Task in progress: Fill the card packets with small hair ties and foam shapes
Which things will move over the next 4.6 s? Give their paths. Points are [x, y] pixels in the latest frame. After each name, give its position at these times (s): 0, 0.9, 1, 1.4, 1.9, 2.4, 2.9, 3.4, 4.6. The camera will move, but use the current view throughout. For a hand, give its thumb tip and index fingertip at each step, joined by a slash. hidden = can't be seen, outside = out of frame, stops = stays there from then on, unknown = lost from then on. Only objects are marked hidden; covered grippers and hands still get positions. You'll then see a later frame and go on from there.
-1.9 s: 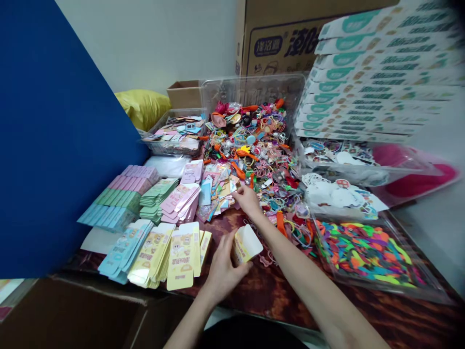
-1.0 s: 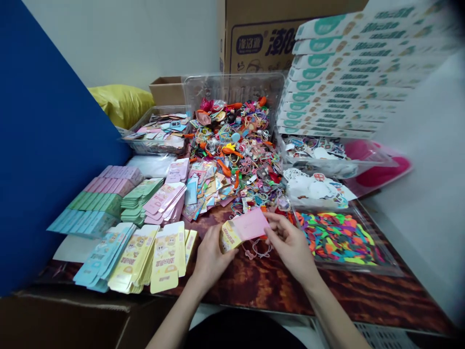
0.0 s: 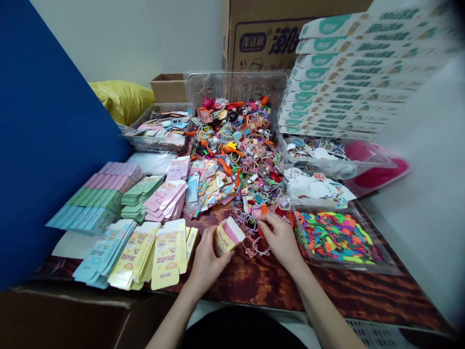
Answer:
yellow card packet: [227, 237] [225, 236] [226, 236] [226, 237] [230, 240] [239, 233] [240, 236] [243, 232] [241, 238]
small hair tie with red charm: hidden [268, 193] [269, 193] [274, 196] [261, 212] [248, 227] [245, 223] hidden hidden
left hand: [229, 249]/[223, 227] [226, 249]/[219, 227] [227, 249]/[220, 226] [227, 251]/[220, 228] [231, 253]/[224, 228] [234, 245]/[233, 224] [240, 246]/[237, 227] [240, 245]/[236, 225] [241, 252]/[235, 229]
right hand: [258, 220]/[255, 224] [265, 188]/[265, 196] [274, 185]/[273, 194] [276, 184]/[276, 193] [256, 206]/[250, 203] [256, 231]/[253, 231] [249, 221]/[245, 220] [268, 222]/[262, 222] [328, 217]/[331, 214]

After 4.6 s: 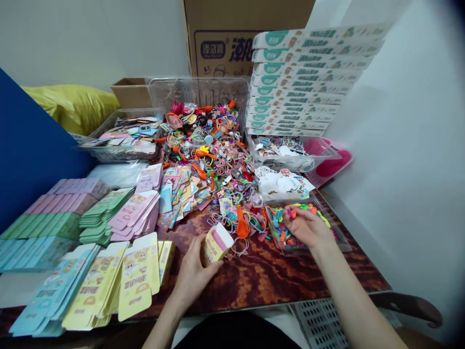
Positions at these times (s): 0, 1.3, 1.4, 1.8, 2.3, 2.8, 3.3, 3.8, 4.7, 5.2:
yellow card packet: [217, 243] [221, 240] [220, 242] [217, 244] [214, 237] [226, 253] [227, 260] [224, 266] [223, 268] [223, 270]
small colorful foam shape: [291, 213] [237, 216] hidden hidden hidden hidden hidden hidden hidden hidden
left hand: [217, 258]/[210, 235] [216, 254]/[213, 233] [215, 255]/[212, 233] [215, 253]/[209, 232] [219, 250]/[205, 229] [221, 254]/[215, 235] [224, 261]/[216, 244] [222, 264]/[213, 239] stops
right hand: [291, 209]/[293, 206] [229, 226]/[239, 231] [225, 231]/[232, 237] [205, 215]/[210, 224] [227, 229]/[227, 221] [233, 235]/[232, 235] [231, 239]/[227, 233] [221, 244]/[225, 246] [221, 242]/[225, 247] [222, 244]/[223, 250]

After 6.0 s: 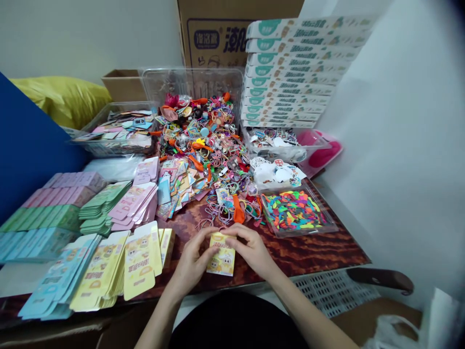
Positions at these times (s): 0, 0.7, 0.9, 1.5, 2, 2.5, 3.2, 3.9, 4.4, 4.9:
yellow card packet: [222, 255] [216, 259] [212, 260] [204, 262] [197, 255] [165, 246] stops
yellow card packet: [139, 263] [139, 263] [139, 263] [139, 263] [139, 263] [143, 255] [156, 277] [204, 256] [208, 248] [210, 255]
left hand: [218, 245]/[219, 230] [213, 240]/[215, 228] [214, 242]/[215, 229] [210, 243]/[214, 235] [199, 236]/[204, 232] [144, 266]/[132, 250] [141, 290]/[163, 256] [201, 246]/[210, 238] [197, 244]/[195, 235] [200, 255]/[197, 237]
right hand: [226, 237]/[219, 234] [216, 232]/[217, 234] [217, 233]/[218, 236] [212, 236]/[210, 243] [206, 241]/[200, 233] [182, 226]/[170, 223] [148, 236]/[148, 233] [208, 230]/[201, 231] [210, 226]/[215, 221] [213, 232]/[216, 235]

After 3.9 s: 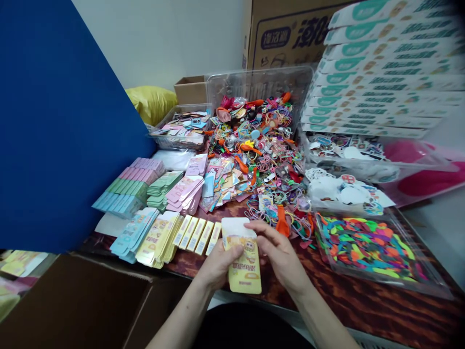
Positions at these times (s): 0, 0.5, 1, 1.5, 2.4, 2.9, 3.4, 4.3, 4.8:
yellow card packet: [242, 257] [247, 251] [247, 259] [248, 262] [249, 268] [253, 269] [252, 269] [248, 259] [243, 248]
left hand: [244, 247]/[251, 242] [240, 244]/[237, 234] [240, 255]/[238, 237] [242, 256]/[238, 237] [242, 260]/[248, 239] [246, 258]/[248, 231] [246, 257]/[250, 240] [259, 281]/[246, 250] [247, 264]/[239, 238]
right hand: [254, 233]/[245, 231] [255, 230]/[260, 226] [257, 237]/[259, 241] [256, 245]/[255, 247] [257, 246]/[248, 245] [264, 242]/[255, 239] [262, 247]/[255, 240] [250, 233]/[246, 232] [260, 209]/[264, 214]

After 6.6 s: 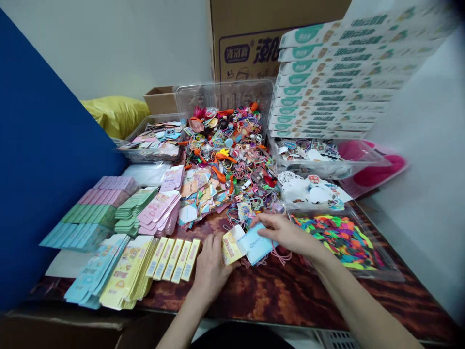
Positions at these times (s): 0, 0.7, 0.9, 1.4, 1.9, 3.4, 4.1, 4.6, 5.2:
light blue card: [256, 243] [237, 238] [229, 246] [234, 245] [236, 243] [240, 247] [237, 244] [241, 245] [234, 249]
small hair tie with yellow tag: hidden hidden hidden [254, 187] [254, 254] [246, 246] hidden hidden hidden
white cutout sticker: hidden hidden hidden hidden hidden hidden hidden [322, 191] [335, 200]
left hand: [234, 260]/[226, 236] [236, 266]/[226, 234] [239, 268]/[226, 236] [242, 268]/[228, 236] [239, 265]/[227, 239] [241, 267]/[231, 241] [241, 262]/[230, 238] [244, 263]/[234, 239] [235, 265]/[226, 240]
right hand: [260, 229]/[253, 227] [243, 203]/[244, 207] [248, 188]/[243, 186] [250, 185]/[255, 189] [242, 235]/[235, 230] [250, 236]/[250, 242] [292, 206]/[289, 210] [320, 191]/[327, 192] [337, 192]/[338, 197]

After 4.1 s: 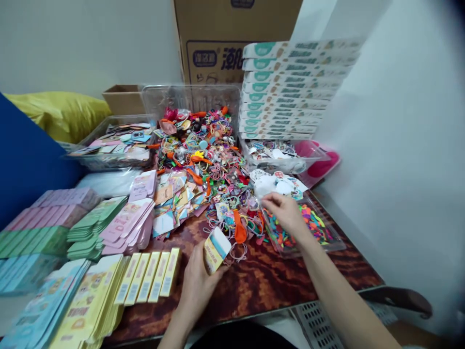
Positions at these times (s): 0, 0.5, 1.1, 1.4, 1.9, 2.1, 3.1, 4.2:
yellow card packet: [215, 251] [219, 251] [213, 256] [217, 254] [221, 255] stops
light blue card: [217, 246] [222, 246] [215, 251] [220, 250] [224, 251] stops
white cutout sticker: hidden [286, 186] [296, 192] [299, 203] [305, 223] [298, 229] [300, 225] [239, 243]
small green foam shape: hidden hidden hidden hidden hidden hidden [284, 209] [222, 226]
right hand: [263, 202]/[262, 206] [285, 186]/[290, 186] [297, 186]/[298, 190] unknown

